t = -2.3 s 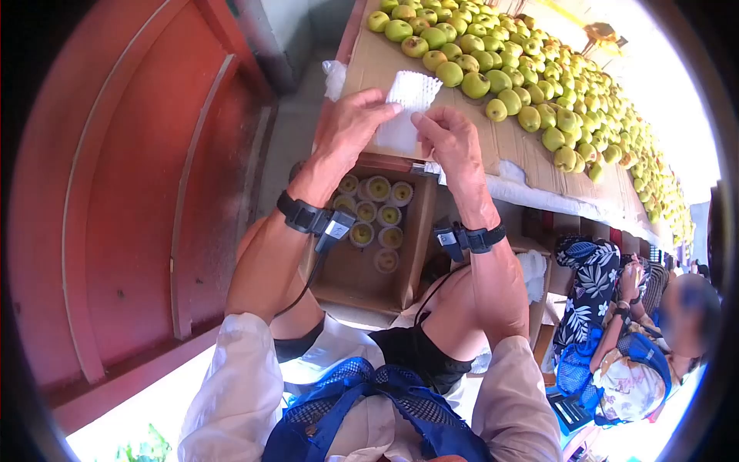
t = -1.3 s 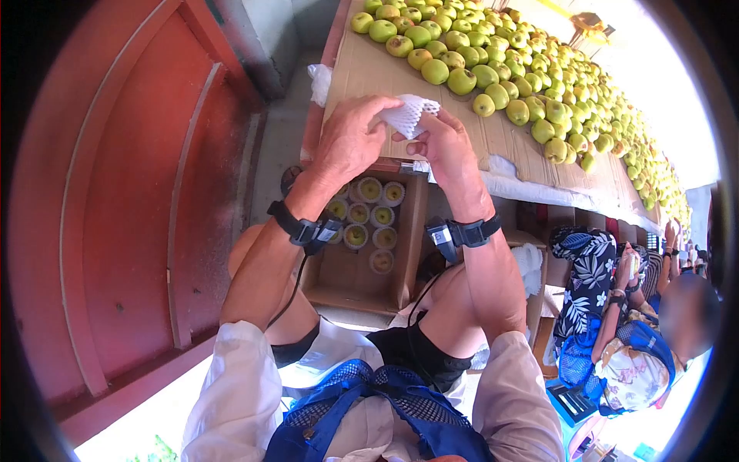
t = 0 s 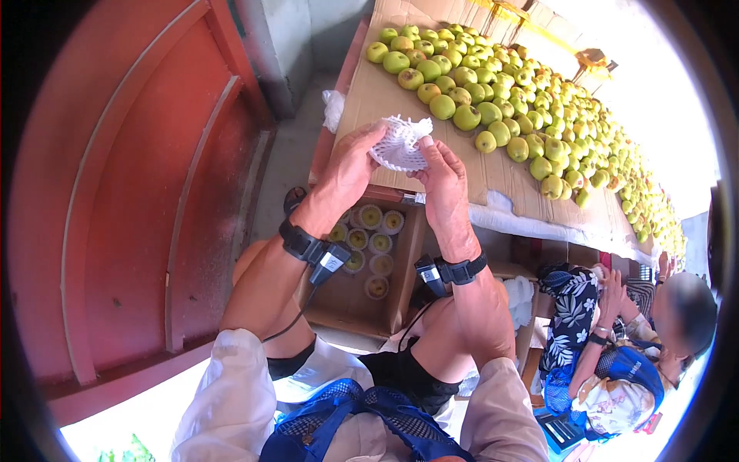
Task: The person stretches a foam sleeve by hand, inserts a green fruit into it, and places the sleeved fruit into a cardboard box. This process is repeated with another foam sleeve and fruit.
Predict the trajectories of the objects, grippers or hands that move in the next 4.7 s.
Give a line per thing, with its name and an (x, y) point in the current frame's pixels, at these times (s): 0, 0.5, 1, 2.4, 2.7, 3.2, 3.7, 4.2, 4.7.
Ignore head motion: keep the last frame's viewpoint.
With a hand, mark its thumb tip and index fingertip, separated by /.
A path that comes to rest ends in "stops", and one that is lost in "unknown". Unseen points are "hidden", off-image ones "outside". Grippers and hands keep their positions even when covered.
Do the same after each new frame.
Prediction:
white foam net sleeve: (401, 143) (407, 138) (410, 143) (411, 151) (406, 151) (410, 150) (403, 146) (394, 159) (409, 156)
left hand: (382, 125)/(398, 124) (392, 133)/(401, 130) (386, 131)/(400, 124) (394, 144)/(398, 140) (393, 145)/(390, 141) (394, 147)/(395, 142) (378, 145)/(375, 136) (385, 152)/(389, 132) (386, 126)/(404, 132)
right hand: (428, 141)/(415, 143) (441, 137)/(430, 134) (448, 136)/(426, 127) (429, 145)/(417, 140) (424, 143)/(414, 144) (431, 142)/(425, 146) (434, 142)/(429, 141) (412, 149)/(403, 140) (436, 144)/(422, 131)

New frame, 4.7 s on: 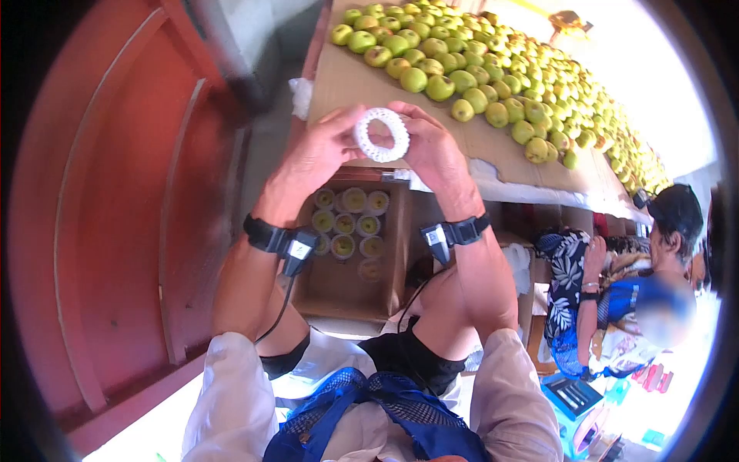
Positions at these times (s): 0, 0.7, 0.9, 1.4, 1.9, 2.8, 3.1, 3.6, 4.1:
white foam net sleeve: (381, 134) (381, 132) (370, 126) (346, 111) (334, 98) (306, 91) (314, 93) (348, 104) (370, 119)
green apple: (413, 79) (413, 79) (413, 79) (413, 79) (407, 77) (373, 134) stops
left hand: (352, 106)/(373, 110) (356, 110)/(378, 107) (346, 105)/(369, 101) (318, 95)/(338, 86) (301, 85)/(321, 74) (277, 84)/(293, 71) (286, 84)/(299, 72) (314, 86)/(337, 78) (343, 99)/(362, 101)
right hand: (407, 118)/(391, 107) (403, 112)/(389, 97) (403, 110)/(389, 99) (451, 100)/(455, 92) (403, 87)/(421, 68) (371, 151)/(382, 120) (373, 152)/(387, 121) (389, 97)/(367, 106) (400, 99)/(381, 98)

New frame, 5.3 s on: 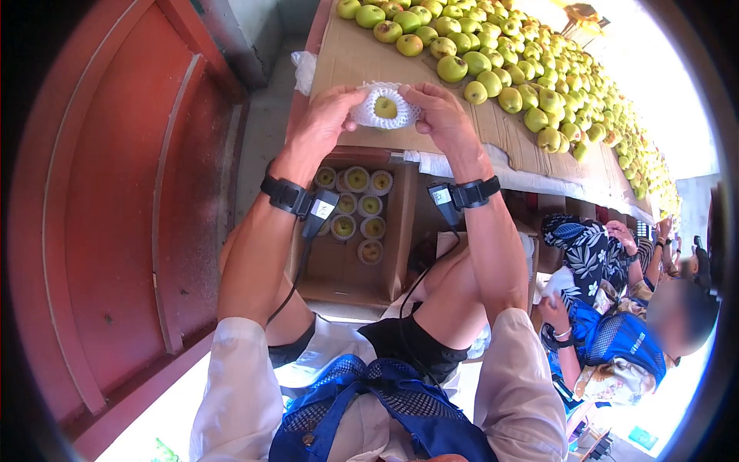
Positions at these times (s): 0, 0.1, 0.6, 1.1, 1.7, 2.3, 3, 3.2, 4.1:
white foam net sleeve: (385, 107) (385, 107) (387, 115) (390, 112) (395, 109) (394, 104) (372, 116) (370, 118) (339, 176)
green apple: (386, 107) (386, 107) (387, 111) (391, 109) (392, 102) (391, 96) (371, 108) (369, 109) (340, 174)
left hand: (364, 90)/(371, 98) (365, 89)/(370, 98) (363, 93)/(362, 97) (368, 89)/(367, 95) (370, 87)/(372, 91) (360, 80)/(370, 91) (354, 82)/(368, 91) (357, 82)/(373, 92) (327, 122)/(326, 110)
right hand: (404, 89)/(404, 98) (403, 89)/(403, 98) (401, 88)/(406, 98) (409, 86)/(409, 97) (417, 79)/(416, 86) (426, 77)/(415, 85) (403, 98)/(393, 95) (395, 96)/(390, 100) (345, 188)/(348, 145)

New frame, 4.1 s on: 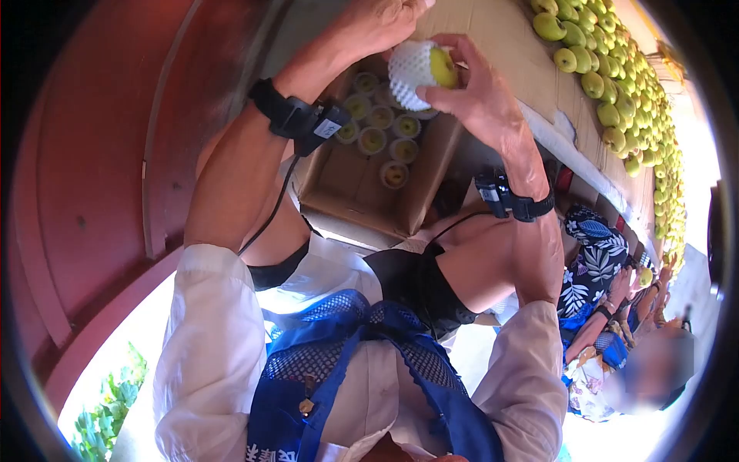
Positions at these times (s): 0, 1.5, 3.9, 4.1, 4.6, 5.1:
left hand: (407, 15)/(408, 4) outside outside outside outside outside
right hand: (420, 91)/(434, 45) (372, 90)/(379, 72) (410, 284)/(433, 274) (497, 426)/(488, 343) (523, 423)/(518, 367) (520, 235)/(505, 220)

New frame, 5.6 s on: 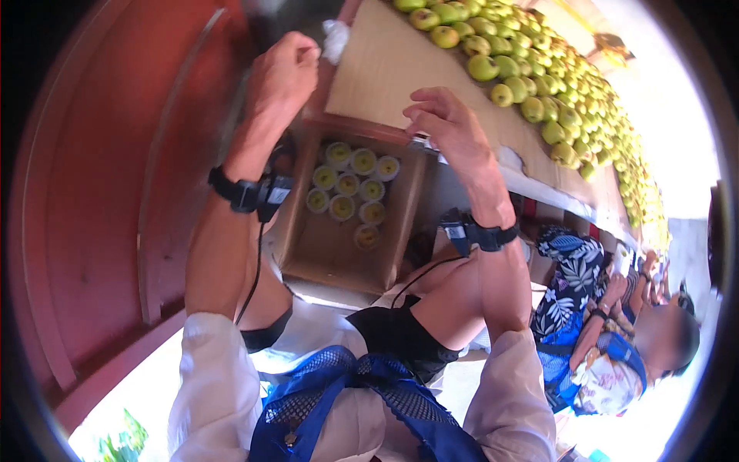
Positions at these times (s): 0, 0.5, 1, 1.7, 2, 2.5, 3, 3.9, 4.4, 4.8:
green apple: (483, 67) (483, 67) (481, 67) (446, 79) (414, 96) stops
left hand: (312, 50)/(309, 50) (332, 55)/(332, 55) (336, 58)/(335, 61) (341, 57)/(334, 58) (340, 59)/(335, 59) (339, 58)/(334, 57) (330, 55)/(325, 57) (349, 56)/(346, 55) (350, 60)/(345, 59) (359, 60)/(354, 60)
right hand: (417, 114)/(414, 102) (506, 110)/(514, 106) (477, 67)/(499, 62) (445, 94)/(455, 56) (425, 118)/(413, 69) (415, 118)/(416, 67) (538, 97)/(533, 72) (569, 298)/(563, 293) (496, 306)/(496, 300) (480, 294)/(487, 292)

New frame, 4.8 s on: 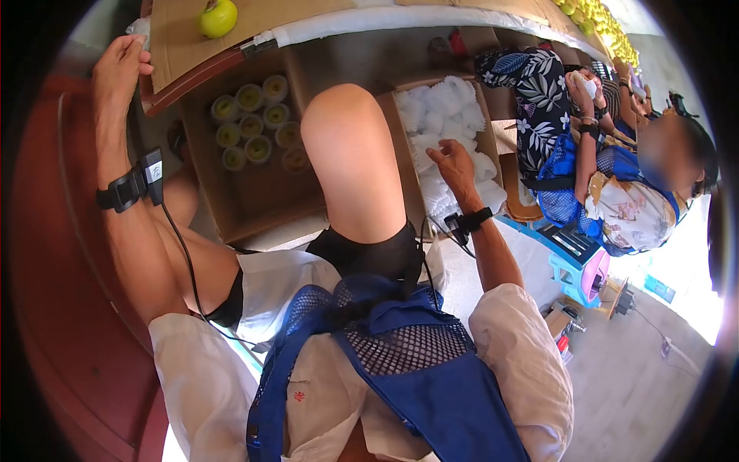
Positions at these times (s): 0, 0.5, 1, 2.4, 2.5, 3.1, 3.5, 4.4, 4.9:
white foam net sleeve: (425, 152) (448, 100) outside (282, 28) (277, 30) (292, 35) (299, 17) (308, 12) outside
left hand: (141, 38)/(144, 39) (203, 3)/(215, 1) outside outside outside outside/(298, 3) outside outside outside
right hand: (433, 151)/(442, 145) (460, 106)/(459, 106) outside (322, 0)/(299, 6) (314, 7)/(301, 9) outside outside (327, 18)/(319, 7) (308, 3)/outside

